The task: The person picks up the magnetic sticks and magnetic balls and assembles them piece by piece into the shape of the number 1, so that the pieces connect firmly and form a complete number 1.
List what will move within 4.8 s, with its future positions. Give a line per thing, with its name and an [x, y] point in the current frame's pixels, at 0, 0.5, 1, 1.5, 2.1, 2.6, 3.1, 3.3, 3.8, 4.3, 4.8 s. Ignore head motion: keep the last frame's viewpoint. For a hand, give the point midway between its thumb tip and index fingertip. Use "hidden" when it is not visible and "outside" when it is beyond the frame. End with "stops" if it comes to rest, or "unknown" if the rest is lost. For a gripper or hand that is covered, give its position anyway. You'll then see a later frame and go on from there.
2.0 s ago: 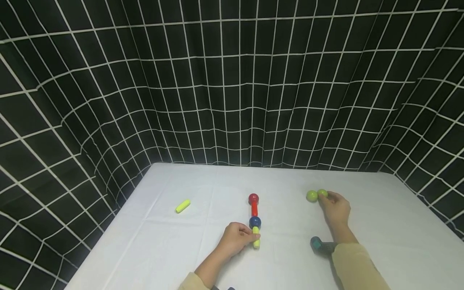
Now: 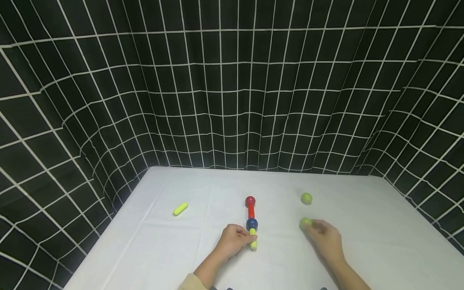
green magnetic ball: [306, 224] [301, 229] [292, 236] [278, 244] [266, 249] [258, 254] [254, 254] stops
left hand: [259, 238] [259, 238] [258, 238] [259, 238] [258, 238] [259, 238] [259, 238] [259, 238] [259, 238] [259, 238] [230, 227]
right hand: [313, 223] [308, 229] [297, 234] [283, 242] [271, 248] [263, 253] [259, 253] stops

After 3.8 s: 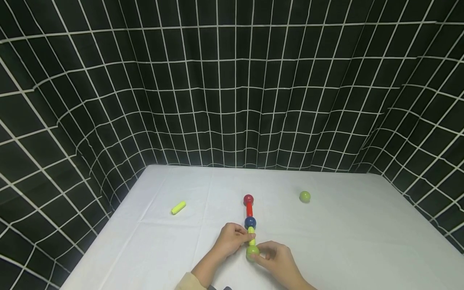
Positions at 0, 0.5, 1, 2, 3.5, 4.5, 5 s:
left hand: [257, 237] [257, 237] [228, 225] [177, 216] [179, 208] [177, 207] [180, 209]

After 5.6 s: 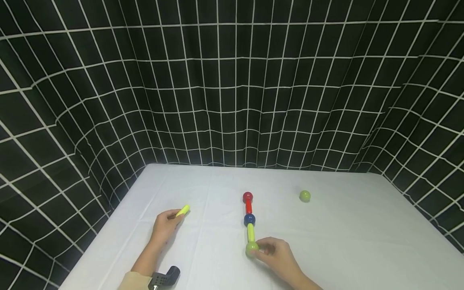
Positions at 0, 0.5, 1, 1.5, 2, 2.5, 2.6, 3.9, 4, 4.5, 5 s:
green magnetic ball: [252, 249] [250, 244] [249, 239] [249, 234] stops
yellow-green magnetic stick: [183, 211] [187, 212] [197, 215] [210, 220] [219, 226] [228, 233] [229, 235] [244, 246] [244, 245] [247, 246] [248, 247]
red, blue and yellow ball-and-stick chain: [249, 218] [248, 215] [248, 211] [248, 207] stops
left hand: [185, 213] [190, 214] [201, 218] [213, 224] [222, 230] [232, 236] [235, 239] [249, 248] [249, 248] [252, 249] [253, 248]
right hand: [255, 248] [254, 244] [253, 239] [252, 233] stops

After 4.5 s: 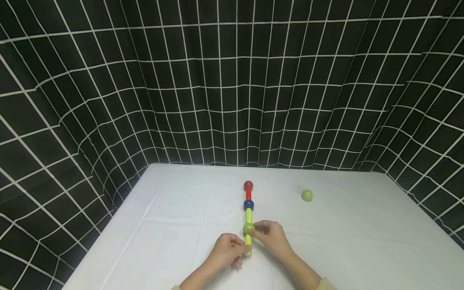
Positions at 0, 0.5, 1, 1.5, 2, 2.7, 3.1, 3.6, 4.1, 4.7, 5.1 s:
right hand: [253, 229] [253, 229] [254, 229] [258, 225] [271, 217] [290, 204] [305, 203] [317, 198] [314, 193] stops

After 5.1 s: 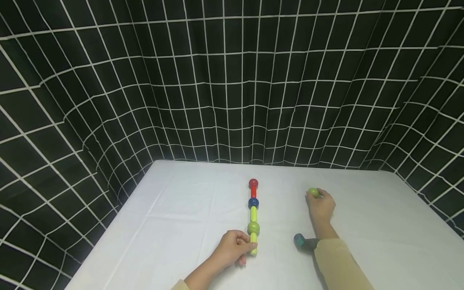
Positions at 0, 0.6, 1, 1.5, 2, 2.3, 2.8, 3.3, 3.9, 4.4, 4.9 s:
green magnetic ball: [312, 193] [310, 196] [300, 205] [291, 217] [285, 226] [283, 230] [276, 240] [267, 250] [259, 254] stops
right hand: [319, 192] [317, 195] [306, 205] [297, 217] [289, 227] [287, 230] [280, 240] [270, 251] [261, 256] stops

